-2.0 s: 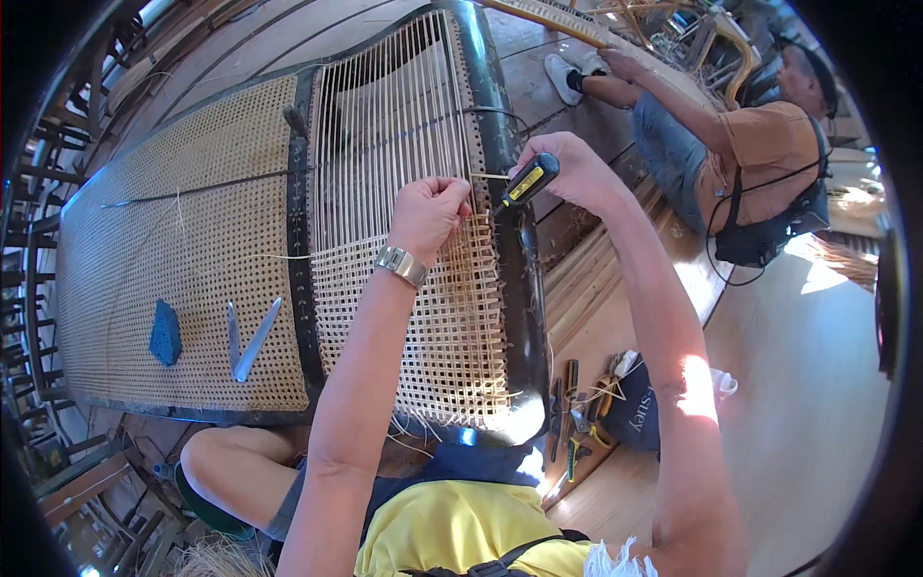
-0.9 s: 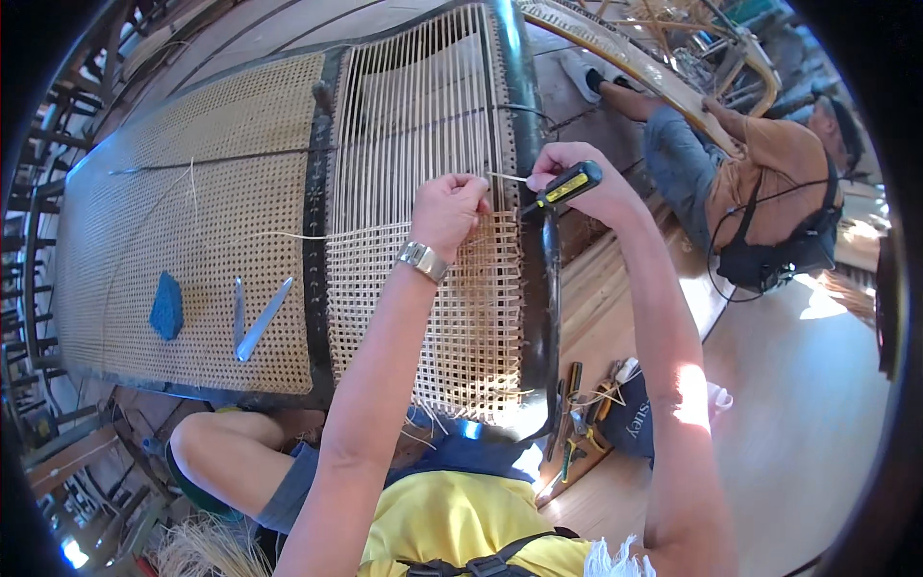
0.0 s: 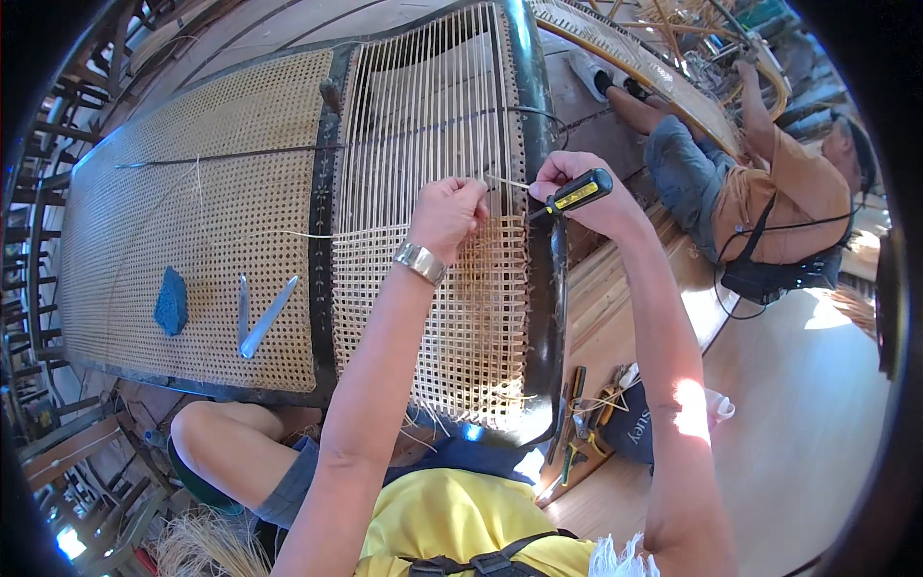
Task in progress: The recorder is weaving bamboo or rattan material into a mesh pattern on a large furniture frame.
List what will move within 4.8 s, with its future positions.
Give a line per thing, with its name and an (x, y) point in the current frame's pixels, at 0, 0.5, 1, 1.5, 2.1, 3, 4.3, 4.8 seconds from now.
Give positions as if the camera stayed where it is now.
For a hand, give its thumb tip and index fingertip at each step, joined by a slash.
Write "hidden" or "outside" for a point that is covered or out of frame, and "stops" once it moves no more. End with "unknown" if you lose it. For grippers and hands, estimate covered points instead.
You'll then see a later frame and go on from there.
long thin rattan strand: (509, 182) (501, 181) (497, 182) (496, 182) (492, 182) (498, 184) (409, 226) (473, 192)
left hand: (487, 185)/(486, 198) (481, 182)/(483, 191) (468, 189)/(472, 194) (465, 188)/(466, 197) (456, 187)/(463, 195) (449, 169)/(459, 179) (227, 229)/(235, 230) (416, 183)/(420, 177)
right hand: (535, 188)/(545, 186) (526, 190)/(541, 187) (529, 185)/(542, 182) (527, 187)/(540, 186) (526, 188)/(539, 184) (523, 187)/(531, 182) (686, 241)/(703, 192) (484, 229)/(486, 221)

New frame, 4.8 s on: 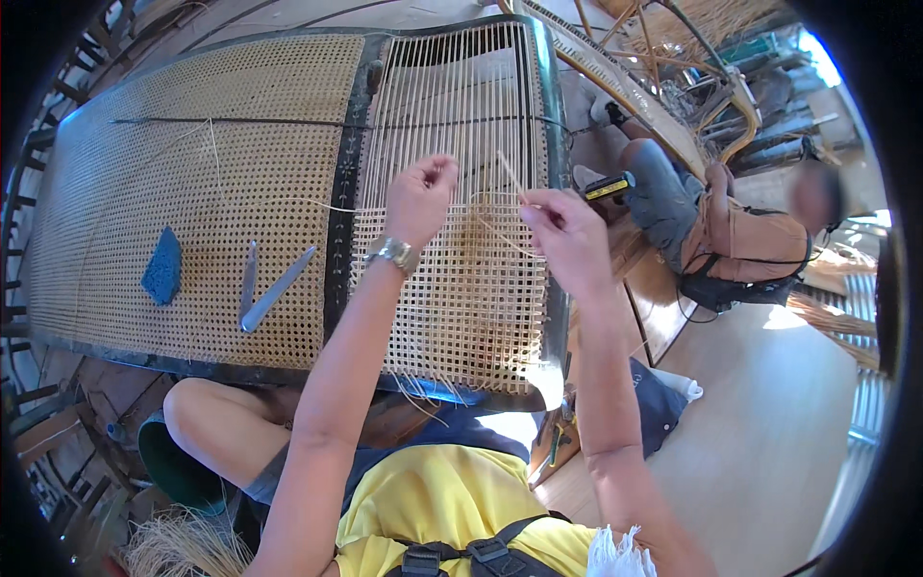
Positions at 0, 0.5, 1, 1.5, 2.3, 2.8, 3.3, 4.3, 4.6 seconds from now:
long thin rattan strand: (513, 180) (493, 185) (490, 188) (485, 188) (483, 186) (475, 184) (477, 184) (470, 181) (468, 181)
left hand: (456, 167)/(456, 164) (476, 180)/(471, 178) (472, 182)/(473, 190) (468, 183)/(466, 186) (459, 182)/(458, 172) (432, 169)/(432, 173) (454, 185)/(451, 187) (449, 177)/(445, 180) (446, 179)/(448, 187)
right hand: (521, 212)/(521, 206) (507, 195)/(514, 198) (511, 199)/(516, 201) (500, 197)/(505, 198) (499, 196)/(500, 195) (496, 185)/(498, 187) (498, 191)/(496, 190) (495, 186)/(496, 188) (489, 184)/(494, 188)

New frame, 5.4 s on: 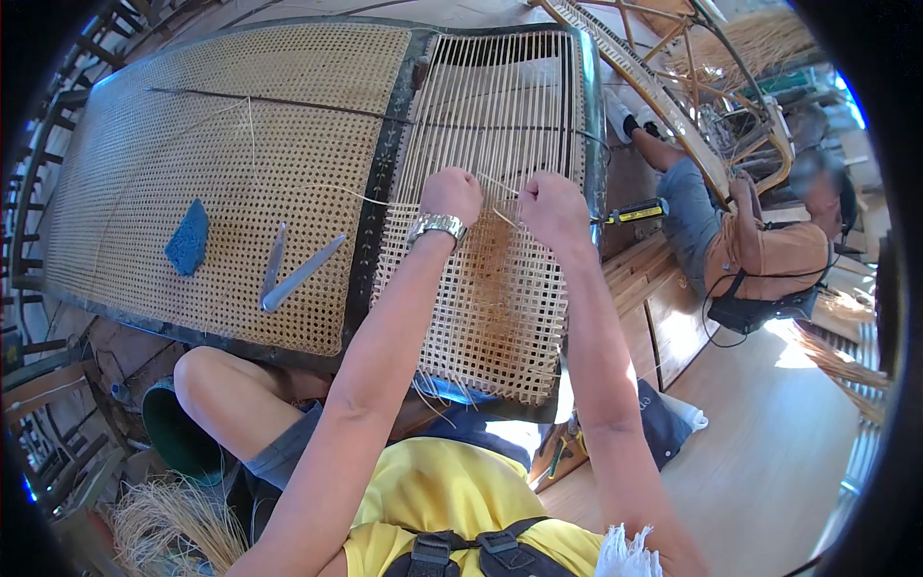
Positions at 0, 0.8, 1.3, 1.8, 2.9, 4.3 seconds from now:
long thin rattan strand: (500, 185) (493, 183) (479, 178) (413, 188) (484, 188) (468, 188)
left hand: (470, 179)/(468, 188) (464, 180)/(465, 195) (449, 163)/(449, 172) (290, 178)/(289, 182) (464, 187)/(458, 190) (445, 185)/(439, 187)
right hand: (528, 192)/(531, 195) (524, 192)/(531, 195) (505, 183)/(534, 191) (511, 194)/(519, 190) (506, 195)/(513, 196) (491, 194)/(494, 197)

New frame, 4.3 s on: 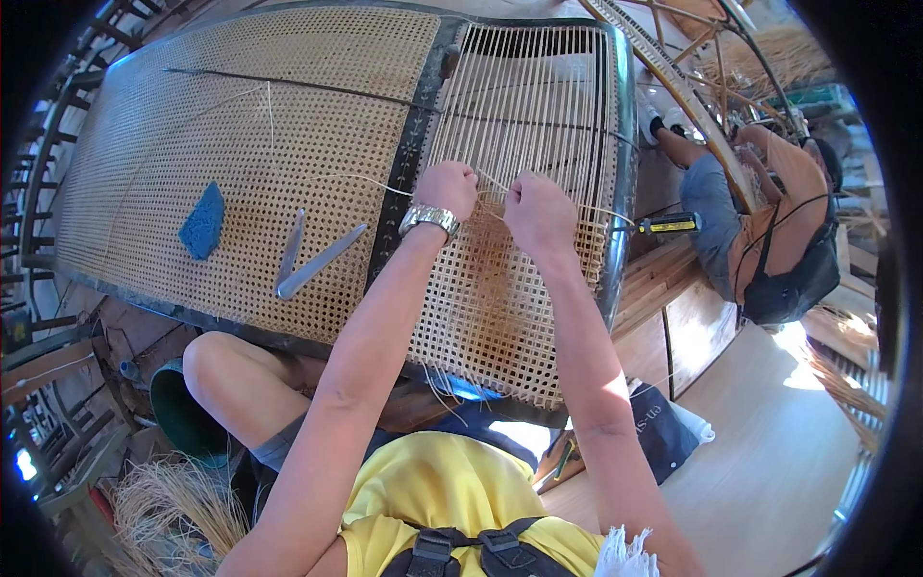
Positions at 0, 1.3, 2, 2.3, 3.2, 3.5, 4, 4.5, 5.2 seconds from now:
long thin rattan strand: (493, 182) (478, 174) (474, 173) (481, 175) (391, 168) (372, 108) (464, 163) (459, 171) (456, 169)
left hand: (469, 177)/(462, 178) (448, 170)/(447, 173) (446, 165)/(441, 172) (452, 154)/(457, 170) (298, 139)/(301, 141) (329, 85)/(340, 93) (450, 165)/(443, 169) (444, 163)/(443, 175) (437, 164)/(435, 169)
right hand: (516, 189)/(519, 193) (506, 179)/(509, 185) (506, 183)/(508, 185) (487, 173)/(507, 182) (493, 182)/(497, 167) (402, 135)/(407, 124) (478, 167)/(485, 170) (478, 173)/(483, 179) (473, 172)/(482, 172)

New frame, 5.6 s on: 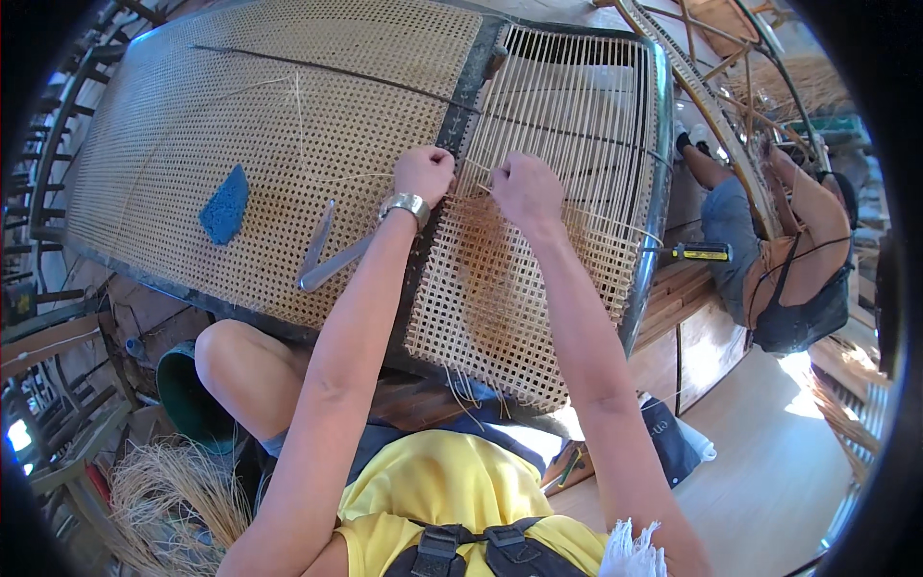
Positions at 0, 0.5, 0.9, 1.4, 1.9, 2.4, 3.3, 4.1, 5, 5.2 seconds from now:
long thin rattan strand: (477, 166) (486, 170) (482, 168) (474, 173) (458, 182) (544, 197) (544, 200) (524, 197) (620, 221) (584, 207)
left hand: (453, 160)/(452, 164) (462, 172)/(453, 171) (466, 165)/(449, 149) (459, 164)/(449, 166) (233, 166)/(219, 168) (432, 177)/(426, 165) (370, 202)/(355, 206) (360, 169)/(355, 140) (447, 185)/(438, 176) (451, 183)/(431, 173)
right hand: (500, 171)/(511, 178) (507, 176)/(511, 179) (497, 168)/(506, 173) (480, 178)/(505, 182) (519, 218)/(520, 214) (672, 252)/(682, 239) (720, 257)/(722, 262) (715, 267)/(716, 271) (785, 319)/(787, 323) (782, 312)/(783, 319)

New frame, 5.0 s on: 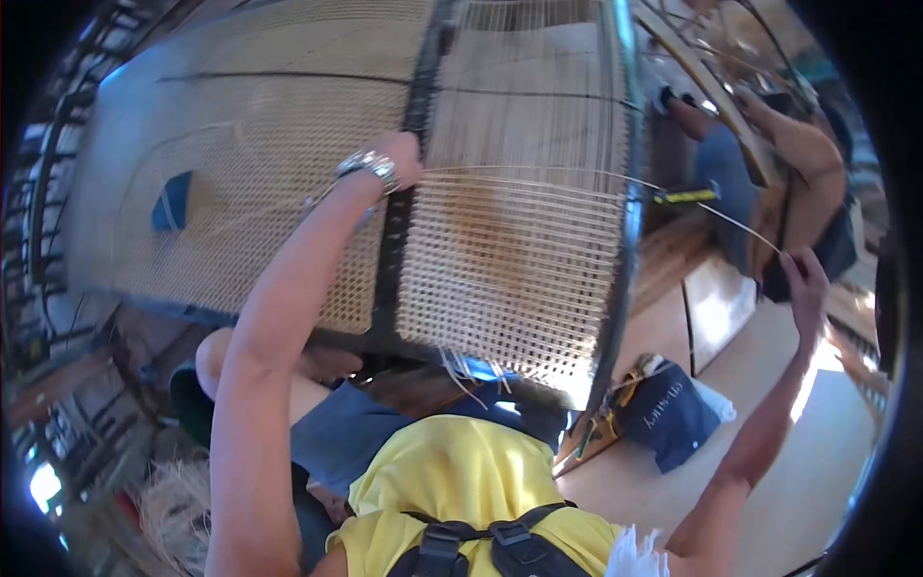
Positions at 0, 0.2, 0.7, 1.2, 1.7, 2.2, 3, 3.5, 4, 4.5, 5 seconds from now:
long thin rattan strand: (577, 172) (538, 165) (554, 171) (579, 174) (630, 126) (659, 185) (602, 128) (586, 146) (604, 146) (604, 159) (614, 165)
left hand: (398, 171)/(389, 164) (402, 168)/(381, 162) (294, 175)/(268, 187) (506, 155)/(504, 130) (586, 164)/(583, 159) (595, 167)/(593, 167) (573, 147)/(575, 148) (578, 154)/(579, 150) (587, 160)/(587, 151) (595, 164)/(598, 152) (600, 172)/(602, 158)
right hand: (774, 247)/(777, 251) (770, 241)/(773, 248) (705, 204)/(710, 210) (687, 215)/(684, 207) (645, 177)/(642, 167) (692, 210)/(684, 207) (610, 176)/(610, 169) (604, 184)/(601, 175) (606, 186)/(605, 175) (607, 189)/(604, 170) (620, 176)/(608, 168)

